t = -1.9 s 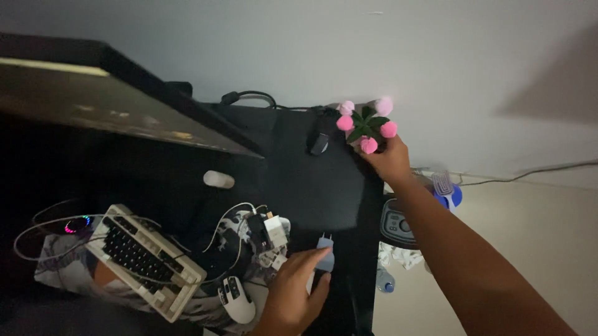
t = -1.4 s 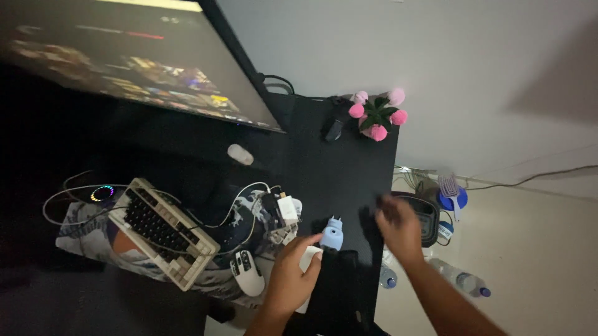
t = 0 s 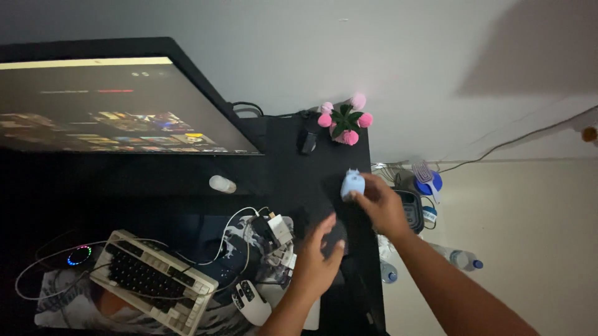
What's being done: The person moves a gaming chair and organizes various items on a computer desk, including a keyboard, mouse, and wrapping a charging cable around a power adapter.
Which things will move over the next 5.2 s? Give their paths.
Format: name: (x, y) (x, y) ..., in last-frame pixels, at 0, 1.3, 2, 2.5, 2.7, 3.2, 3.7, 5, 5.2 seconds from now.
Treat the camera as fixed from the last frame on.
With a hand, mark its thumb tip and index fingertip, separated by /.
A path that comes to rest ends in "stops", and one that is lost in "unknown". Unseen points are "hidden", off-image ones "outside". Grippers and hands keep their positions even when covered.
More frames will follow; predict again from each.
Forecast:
light blue plug-in device: (352, 187) (344, 163) stops
long glossy black case: (360, 291) (356, 284) (351, 283) (323, 264) (310, 232) (288, 180) (275, 185) stops
white rectangular power bank: (312, 315) (312, 315) (312, 315) (312, 315) (312, 315) (312, 315) (312, 315) (306, 288) (311, 290)
left hand: (340, 242)/(336, 215) (356, 303)/(341, 285) (348, 293)/(340, 277) (320, 280)/(312, 261) (301, 281)/(297, 260) (274, 298)/(281, 281) (270, 291)/(278, 276) (307, 298)/(301, 285) (306, 297)/(301, 283)
right hand: (353, 196)/(356, 177) (372, 293)/(370, 271) (357, 290)/(352, 285) (330, 287)/(323, 265) (316, 249)/(311, 234) (282, 194)/(286, 181) (269, 199)/(283, 181) (314, 300)/(317, 281) (316, 300)/(319, 275)

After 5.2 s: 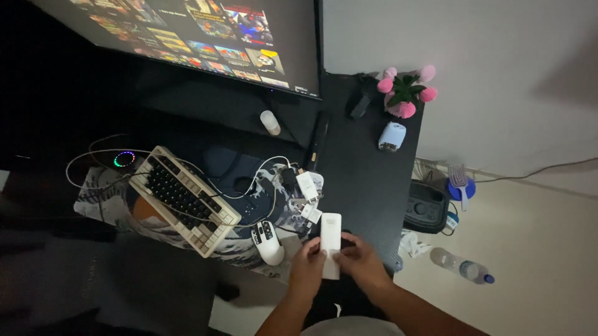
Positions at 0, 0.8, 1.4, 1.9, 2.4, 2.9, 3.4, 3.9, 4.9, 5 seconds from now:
white rectangular power bank: (331, 245) (346, 156) (335, 148) stops
black charger with white cable: (290, 179) (290, 179) (290, 179) (290, 179) (290, 179) (292, 177) (287, 177) (201, 188) (142, 193) (145, 202)
left hand: (324, 250)/(320, 239) (325, 248)/(324, 235) (327, 260)/(330, 248) (326, 262)/(327, 250) (294, 246)/(299, 232) (240, 233)/(257, 222) (217, 224)/(231, 213) (166, 202)/(172, 166) (106, 203)/(123, 175) (117, 214)/(137, 190)
right hand: (334, 255)/(340, 235) (348, 170)/(358, 153) (333, 161)/(346, 145) (343, 169)/(351, 158) (335, 246)/(338, 227) (279, 182)/(292, 166) (273, 181)/(285, 171) (202, 204)/(185, 174) (179, 224)/(175, 215) (172, 215)/(169, 203)

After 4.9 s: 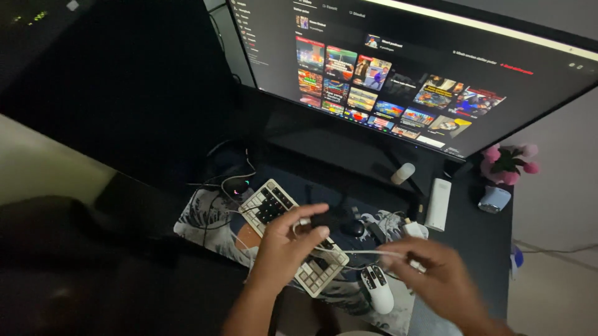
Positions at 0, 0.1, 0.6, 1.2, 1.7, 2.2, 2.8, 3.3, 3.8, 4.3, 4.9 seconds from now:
black charger with white cable: (329, 225) (337, 234) (371, 254) (380, 258) (386, 281) (355, 225) (372, 262) (362, 225) (386, 258) (415, 255) (496, 318)
left hand: (326, 231)/(328, 206) (335, 242)/(339, 221) (368, 270)/(361, 240) (381, 275)/(381, 240) (380, 292)/(387, 261) (357, 238)/(354, 214) (359, 271)/(369, 244) (358, 237)/(360, 212) (374, 264)/(386, 239) (410, 264)/(408, 239) (484, 323)/(484, 295)
right hand: (388, 259)/(377, 250) (395, 249)/(386, 238) (380, 266)/(365, 240) (401, 295)/(404, 306) (395, 255)/(387, 254) (359, 279)/(346, 277) (383, 237)/(375, 232) (357, 288)/(341, 281) (400, 241)/(392, 239) (405, 272)/(396, 288) (523, 323)/(512, 307)

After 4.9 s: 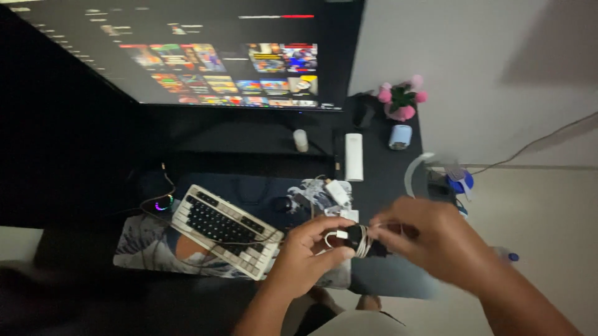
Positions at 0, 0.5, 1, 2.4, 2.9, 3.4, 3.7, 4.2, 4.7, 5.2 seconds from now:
black charger with white cable: (363, 241) (432, 250) (473, 303) (455, 285) (455, 297) (460, 303) (470, 308) (466, 301) (432, 271) (457, 271)
left hand: (350, 249)/(353, 225) (439, 268)/(430, 240) (462, 309)/(460, 281) (466, 291)/(453, 266) (454, 295)/(455, 273) (458, 304)/(453, 278) (470, 306)/(471, 286) (464, 292)/(463, 277) (420, 258)/(442, 254) (449, 253)/(473, 256)
right hand: (376, 237)/(369, 227) (430, 290)/(417, 294) (503, 304)/(491, 293) (491, 290)/(482, 293) (503, 277)/(504, 284) (493, 289)/(488, 297) (502, 287)/(481, 286) (485, 266)/(475, 258) (458, 289)/(445, 287) (469, 286)/(460, 273)

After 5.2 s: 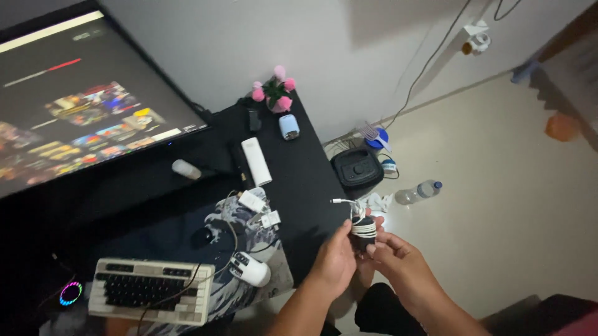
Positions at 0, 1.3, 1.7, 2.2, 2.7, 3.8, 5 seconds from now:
black charger with white cable: (363, 231) (368, 159) (369, 160) (369, 160) (369, 160) hidden hidden
white charger with beige cable: (251, 201) (251, 201) (251, 201) (251, 201) (251, 201) (240, 197) (99, 245)
left hand: (348, 220)/(371, 212) (378, 170)/(382, 181) (388, 166)/(387, 175) (395, 176)/(388, 171) (337, 239)/(329, 226) (184, 292)/(202, 274) (84, 276)/(72, 244)
right hand: (369, 243)/(364, 233) (372, 158)/(369, 160) (377, 161)/(380, 164) (398, 163)/(391, 146) (358, 208)/(343, 194) (242, 206)/(238, 183) (188, 240)/(191, 243)

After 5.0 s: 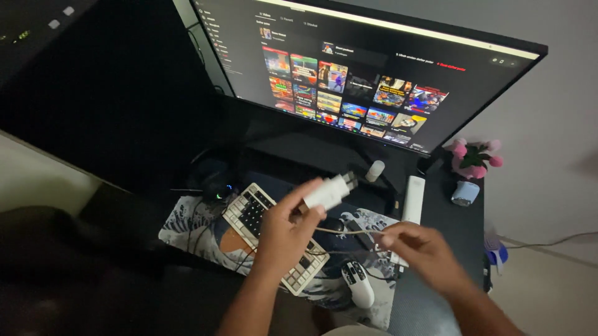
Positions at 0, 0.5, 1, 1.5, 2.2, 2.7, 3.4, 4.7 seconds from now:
white charger with beige cable: (328, 193) (372, 252) (352, 218) (370, 245) (376, 230) (390, 240) (406, 257) (427, 253)
left hand: (320, 212)/(319, 180) (358, 259)/(367, 240) (347, 227)/(349, 209) (357, 246)/(368, 230) (358, 241)/(372, 216) (382, 244)/(388, 223) (392, 258)/(405, 239) (411, 255)/(413, 234)
right hand: (384, 240)/(377, 242) (385, 217)/(374, 211) (375, 263)/(362, 256) (383, 224)/(370, 221) (408, 264)/(399, 264) (389, 260)/(383, 272) (414, 234)/(397, 229) (418, 266)/(406, 262)

